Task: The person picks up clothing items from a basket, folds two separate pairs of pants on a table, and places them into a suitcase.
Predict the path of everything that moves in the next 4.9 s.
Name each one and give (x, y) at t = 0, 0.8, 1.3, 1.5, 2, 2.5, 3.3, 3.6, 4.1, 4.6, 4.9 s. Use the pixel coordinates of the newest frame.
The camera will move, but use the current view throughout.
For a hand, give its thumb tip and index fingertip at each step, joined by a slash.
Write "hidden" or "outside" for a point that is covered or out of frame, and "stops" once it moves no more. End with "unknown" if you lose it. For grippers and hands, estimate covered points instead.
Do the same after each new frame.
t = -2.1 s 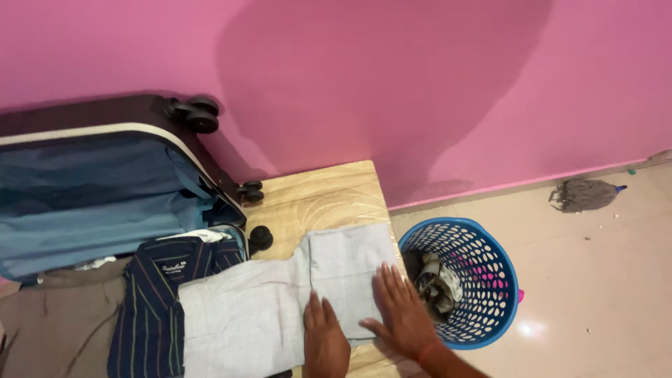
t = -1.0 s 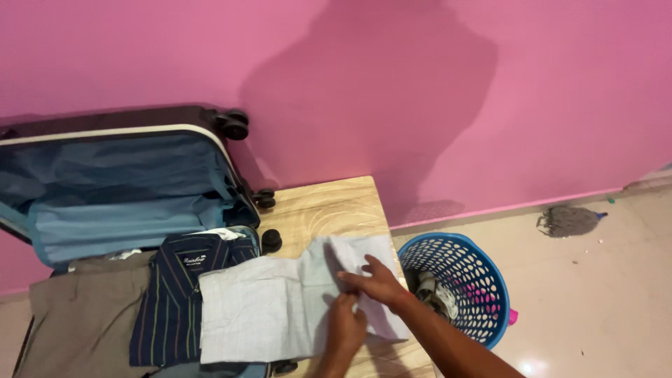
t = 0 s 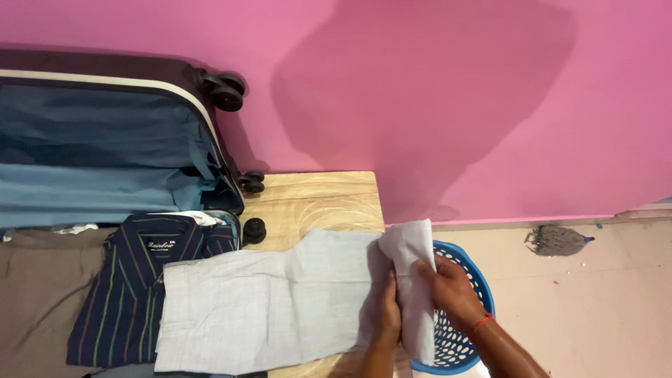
light gray pants: (310, 299) (299, 300) (303, 297) (296, 296) (294, 296) (297, 291) (299, 290) (302, 291) (300, 293) (296, 288) (303, 290)
left hand: (396, 277)/(406, 271) (330, 311)/(322, 295) (332, 285)/(326, 253) (327, 282)/(317, 253) (343, 304)/(329, 276) (342, 302)/(327, 273) (353, 323)/(322, 275) (352, 320)/(320, 274) (340, 308)/(318, 286) (322, 303)/(308, 288) (296, 324)/(270, 306)
right hand: (419, 265)/(411, 262) (342, 302)/(353, 271) (358, 288)/(377, 256) (355, 271)/(374, 240) (353, 295)/(374, 262) (355, 304)/(378, 270) (319, 260)/(321, 238) (327, 232)/(333, 231) (320, 238)/(324, 231) (316, 236)/(319, 219) (352, 289)/(370, 254)

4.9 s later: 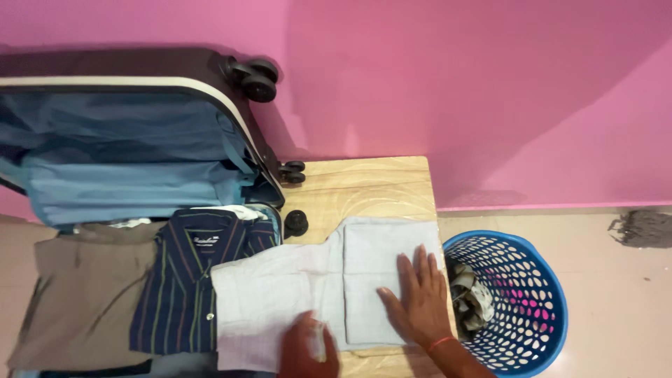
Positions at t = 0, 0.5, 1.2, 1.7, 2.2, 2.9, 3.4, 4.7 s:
light gray pants: (331, 289) (327, 290) (360, 296) (391, 278) (386, 282) (386, 296) (390, 284) (387, 302)
left hand: (323, 323)/(298, 303) (251, 308)/(224, 311) (311, 294)/(297, 276) (397, 281)/(394, 280) (344, 303)/(323, 285) (342, 264)/(341, 263) (355, 255)/(348, 246) (328, 299)/(321, 291)
right hand: (383, 291)/(403, 254) (346, 340)/(361, 290) (340, 328)/(363, 300) (421, 277)/(411, 279) (430, 321)/(427, 315) (402, 263)/(406, 255) (425, 275)/(448, 252) (444, 307)/(446, 305)

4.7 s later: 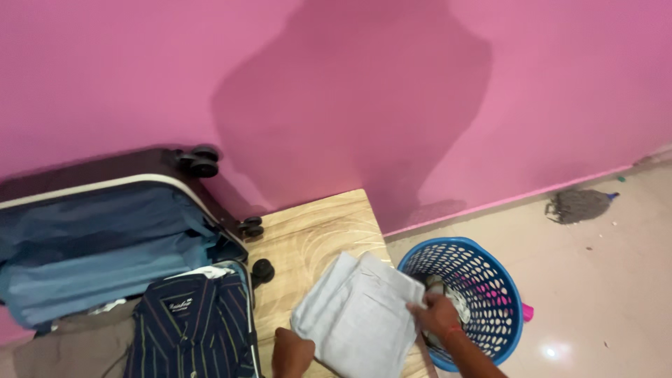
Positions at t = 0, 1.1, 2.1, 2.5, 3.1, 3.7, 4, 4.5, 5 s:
light gray pants: (359, 317) (359, 315) (344, 275) (354, 339) (346, 334) (345, 327) (346, 332) (365, 354) (307, 377)
left hand: (306, 331)/(299, 325) (316, 349)/(308, 349) (316, 303)/(306, 281) (325, 349)/(320, 337) (320, 347)/(300, 347) (318, 334)/(296, 349) (326, 336)/(281, 352) (336, 373)/(311, 356) outside
right hand: (408, 306)/(410, 304) (395, 363)/(407, 371) (382, 269)/(388, 244) (421, 368)/(405, 355) (376, 314)/(394, 316) (371, 325)/(399, 298) (373, 325)/(402, 297) (388, 343)/(389, 326) (350, 351)/(358, 332)

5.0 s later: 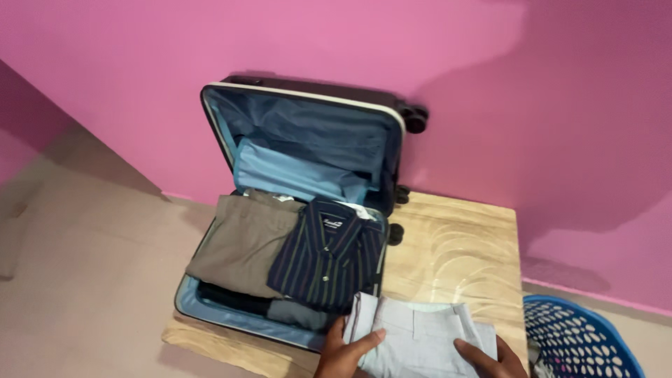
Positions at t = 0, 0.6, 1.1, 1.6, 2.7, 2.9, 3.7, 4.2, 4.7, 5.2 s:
light gray pants: (418, 338) (344, 303) (327, 275) (323, 282) (274, 246) (275, 245) (274, 252) (270, 244) stops
left hand: (377, 334)/(369, 319) (275, 315)/(268, 266) (276, 278)/(255, 240) (251, 268)/(248, 237) (236, 230)/(219, 207) (246, 226)/(235, 204) (239, 222)/(227, 199) (258, 210)/(262, 194) (243, 245)/(235, 222) (244, 268)/(231, 247)
right hand: (461, 343)/(468, 335) (357, 316)/(389, 278) (350, 289)/(356, 275) (352, 290)/(357, 274) (269, 249)/(307, 214) (264, 220)/(304, 201) (271, 228)/(302, 209) (273, 210)/(288, 194) (249, 253)/(272, 220) (298, 284)/(312, 258)

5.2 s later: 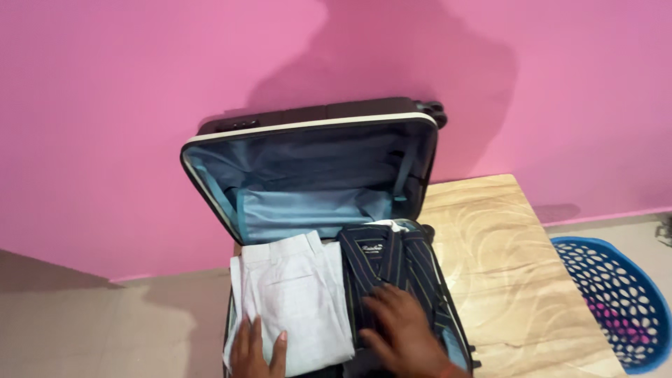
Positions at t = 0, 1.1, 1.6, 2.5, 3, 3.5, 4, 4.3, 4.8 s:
dark brown pants: hidden hidden hidden (527, 298) (527, 298) (529, 298) (569, 291) outside outside
left hand: (281, 338)/(256, 318) (387, 342)/(370, 305) (374, 322)/(365, 285) (576, 275)/(572, 269) (561, 262)/(556, 259) (541, 275)/(537, 278) (574, 268)/(565, 266) (584, 273)/(575, 259) (636, 254)/(615, 211)
right hand: (367, 334)/(370, 299) (395, 334)/(409, 280) (409, 349)/(418, 308) (598, 316)/(592, 320) (537, 337)/(537, 341) (512, 318)/(522, 322) (572, 317)/(580, 322) outside outside

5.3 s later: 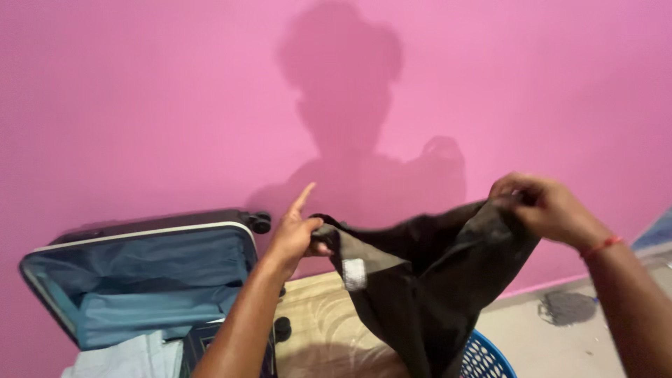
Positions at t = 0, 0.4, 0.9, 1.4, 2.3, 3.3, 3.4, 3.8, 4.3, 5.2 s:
dark brown pants: (425, 294) (435, 313) (431, 320) (422, 319) (411, 343) (414, 353) (414, 353) (415, 357) (428, 358) (432, 360)
left hand: (316, 224)/(308, 196) (335, 298)/(344, 259) (341, 274)/(338, 260) (370, 271)/(365, 273) (401, 327)/(407, 317) (397, 339)/(400, 331) (397, 335)/(399, 327) (399, 332)/(404, 321) (405, 345)/(411, 330) (407, 331)/(406, 329)
right hand: (499, 202)/(493, 192) (456, 237)/(453, 233) (480, 260)/(452, 265) (436, 271)/(429, 269) (422, 321)/(417, 312) (434, 328)/(418, 331) (423, 349)/(413, 333) (416, 336)/(411, 324) (428, 333)/(430, 322) (421, 333)/(440, 325)

